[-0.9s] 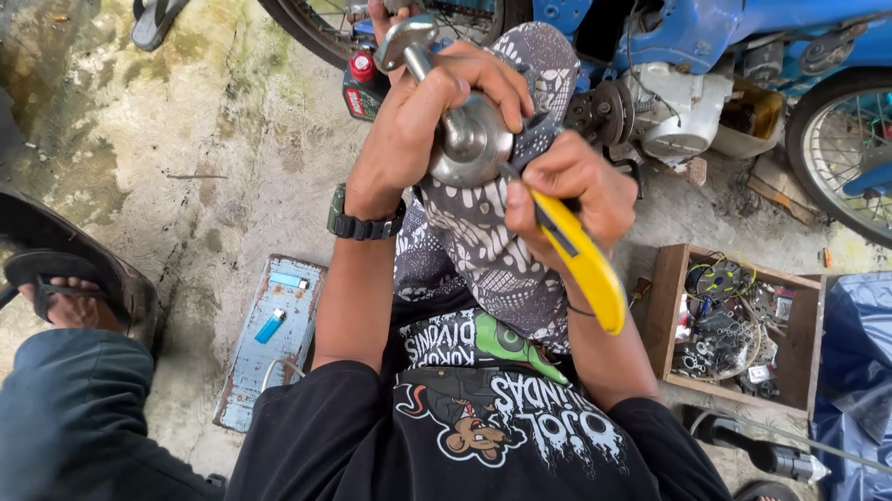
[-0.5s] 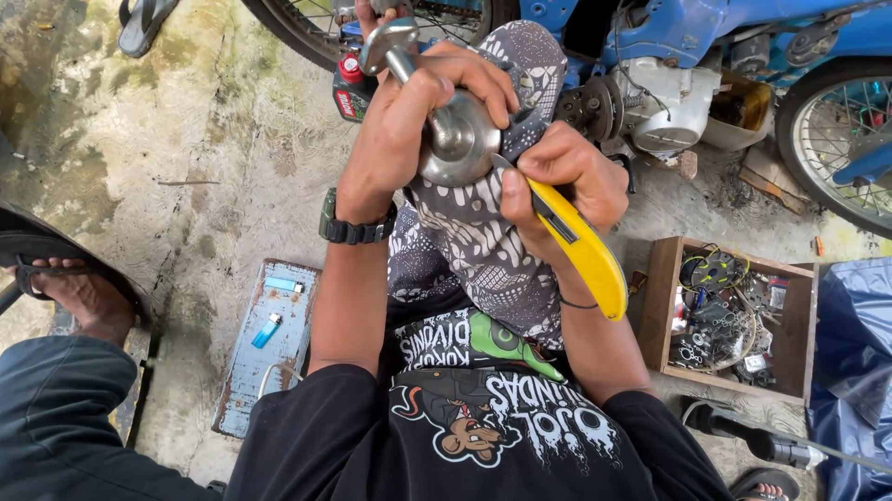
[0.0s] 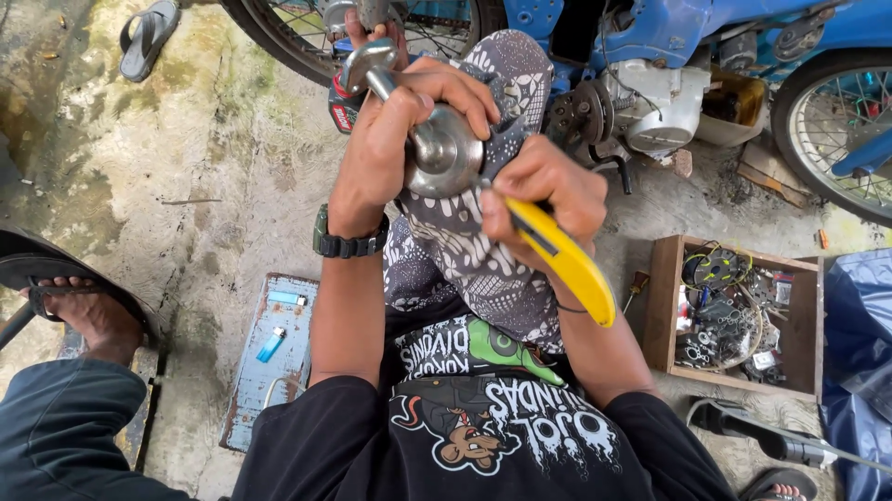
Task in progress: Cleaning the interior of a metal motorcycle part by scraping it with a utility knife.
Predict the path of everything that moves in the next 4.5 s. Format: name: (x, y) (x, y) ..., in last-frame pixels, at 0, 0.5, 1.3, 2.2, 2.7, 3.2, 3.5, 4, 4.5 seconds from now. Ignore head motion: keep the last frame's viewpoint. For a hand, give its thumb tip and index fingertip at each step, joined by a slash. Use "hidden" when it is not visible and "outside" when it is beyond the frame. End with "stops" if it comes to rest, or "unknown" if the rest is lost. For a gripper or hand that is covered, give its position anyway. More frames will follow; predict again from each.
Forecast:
yellow utility knife: (557, 253) (555, 252) (553, 247) (560, 239) (560, 240) (560, 244) (554, 249) (556, 254) (572, 273)
round metal part with shaft: (428, 136) (426, 135) (427, 137) (426, 134) (428, 134) (426, 134) (423, 135) (425, 138) (440, 157)
dark patterned cloth: (502, 145) (500, 141) (502, 141) (504, 134) (503, 138) (501, 139) (497, 141) (501, 143) (514, 160)
left hand: (425, 93)/(476, 133) (424, 92)/(477, 132) (425, 93)/(476, 132) (425, 87)/(475, 133) (425, 89)/(477, 131) (422, 90)/(476, 131) (422, 91)/(476, 132) (427, 97)/(475, 135) (440, 104)/(482, 149)
right hand: (490, 180)/(508, 197) (488, 183)/(506, 198) (487, 179)/(509, 192) (492, 177)/(507, 200) (494, 176)/(513, 190) (490, 180)/(508, 192) (487, 182)/(507, 199) (486, 189)/(507, 206) (511, 211)/(521, 223)

